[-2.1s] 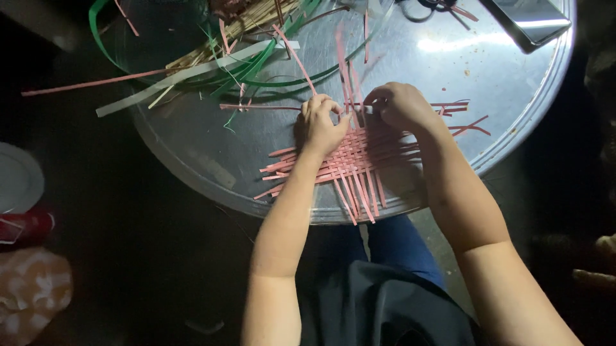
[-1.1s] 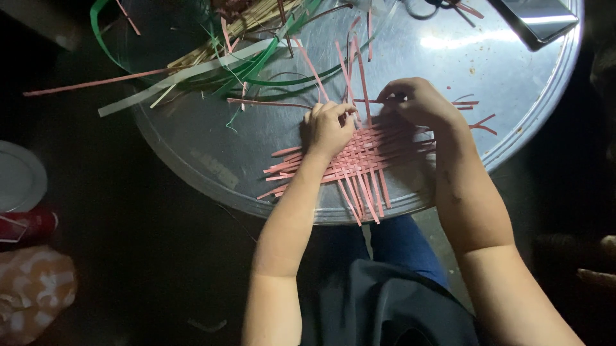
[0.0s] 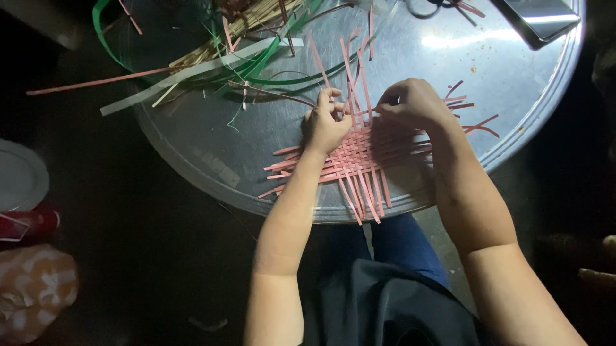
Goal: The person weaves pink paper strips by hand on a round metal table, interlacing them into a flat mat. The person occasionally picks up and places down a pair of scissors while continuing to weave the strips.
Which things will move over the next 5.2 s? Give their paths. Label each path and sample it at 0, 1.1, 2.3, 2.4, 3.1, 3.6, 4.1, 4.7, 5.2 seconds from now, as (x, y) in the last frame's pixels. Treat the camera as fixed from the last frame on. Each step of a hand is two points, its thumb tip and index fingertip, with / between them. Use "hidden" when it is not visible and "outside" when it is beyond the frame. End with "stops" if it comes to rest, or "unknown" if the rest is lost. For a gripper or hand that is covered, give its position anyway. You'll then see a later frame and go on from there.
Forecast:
pink paper strip: (356, 113) (357, 114) (350, 119) (351, 118) (351, 118) (350, 117) (350, 118) (346, 118) (344, 121)
left hand: (346, 117)/(338, 95) (348, 117)/(342, 91) (342, 120)/(332, 97) (339, 123)/(337, 102) (347, 120)/(346, 118) (346, 121)/(345, 122) (346, 123)/(341, 123) (334, 121)/(330, 124) (334, 121)/(331, 123)
right hand: (380, 109)/(378, 106) (378, 106)/(375, 103) (352, 125)/(352, 118) (350, 124)/(352, 117) (350, 123)/(351, 117) (353, 122)/(353, 114) (354, 127)/(353, 115) (364, 108)/(358, 100) (354, 116)/(352, 112)

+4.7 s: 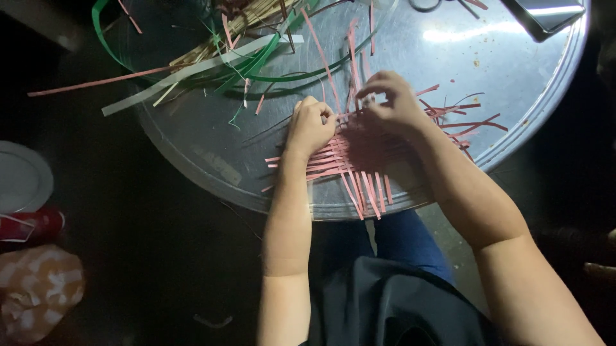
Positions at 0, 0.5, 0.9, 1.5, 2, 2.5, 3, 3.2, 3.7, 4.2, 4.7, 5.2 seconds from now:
left hand: (334, 118)/(330, 120) (334, 118)/(331, 119) (338, 114)/(336, 114) (335, 116)/(335, 115) (334, 121)/(342, 113) (332, 119)/(331, 119) (328, 122)/(327, 121) (330, 117)/(330, 116) (331, 109)/(327, 113) (328, 122)/(339, 112) (327, 122)/(334, 116) (326, 126)/(328, 120)
right hand: (363, 104)/(357, 96) (354, 112)/(352, 108) (353, 111)/(350, 110) (352, 109)/(351, 109) (352, 107)/(352, 108) (354, 114)/(352, 102) (344, 118)/(342, 116) (347, 115)/(341, 116) (342, 113)/(341, 112) (343, 113)/(342, 113) (353, 128)/(361, 97) (346, 144)/(356, 106)

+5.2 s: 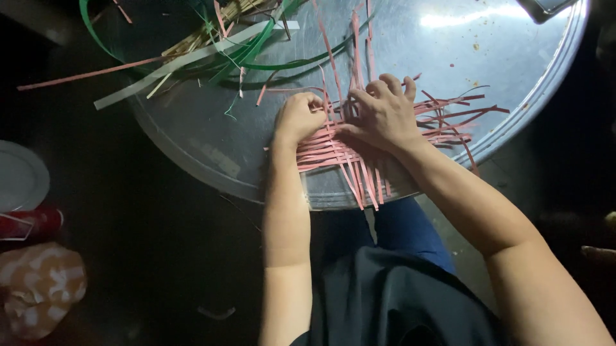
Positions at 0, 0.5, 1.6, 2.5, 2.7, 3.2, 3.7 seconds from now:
left hand: (323, 115)/(325, 108) (320, 110)/(321, 108) (333, 122)/(331, 107) (340, 125)/(333, 122) (340, 126)/(335, 120) (338, 128)/(335, 125) (326, 125)/(331, 119)
right hand: (343, 133)/(353, 94) (339, 129)/(351, 100) (344, 127)/(351, 108) (348, 135)/(354, 114) (349, 134)/(357, 116) (350, 133)/(360, 119) (346, 136)/(355, 112)

